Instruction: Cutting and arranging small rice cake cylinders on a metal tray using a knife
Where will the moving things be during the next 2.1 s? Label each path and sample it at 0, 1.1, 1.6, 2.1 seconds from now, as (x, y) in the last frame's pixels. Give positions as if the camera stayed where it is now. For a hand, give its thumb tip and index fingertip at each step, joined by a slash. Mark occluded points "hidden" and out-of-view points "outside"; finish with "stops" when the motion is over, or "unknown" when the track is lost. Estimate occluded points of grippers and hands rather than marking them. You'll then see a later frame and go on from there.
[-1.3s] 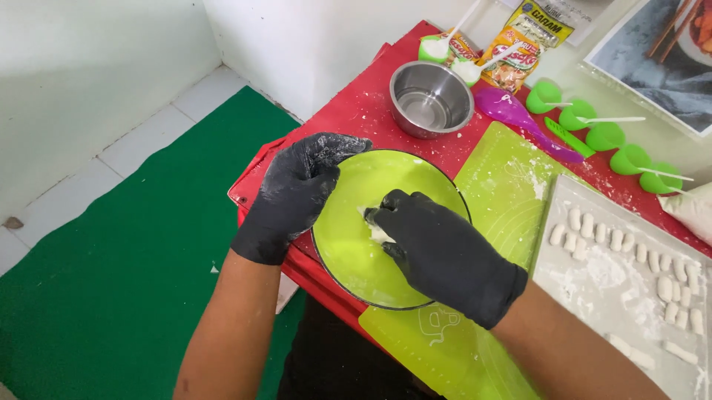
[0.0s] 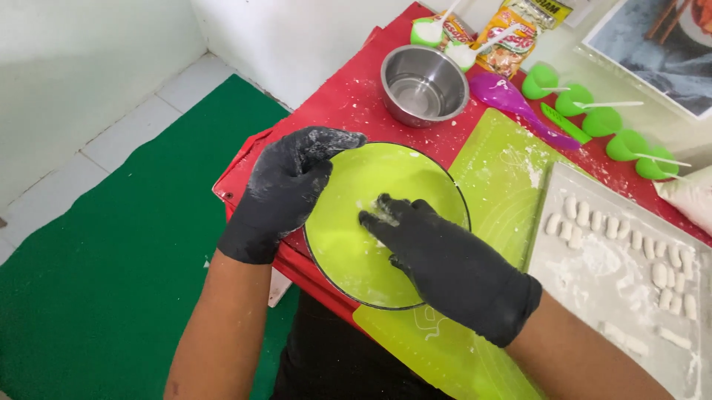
left hand: (324, 171)/(355, 141) (334, 170)/(354, 144) (331, 172)/(350, 144) (345, 175)/(357, 148)
right hand: (395, 255)/(362, 220) (389, 215)/(367, 193) (392, 256)/(362, 235) (399, 246)/(378, 208)

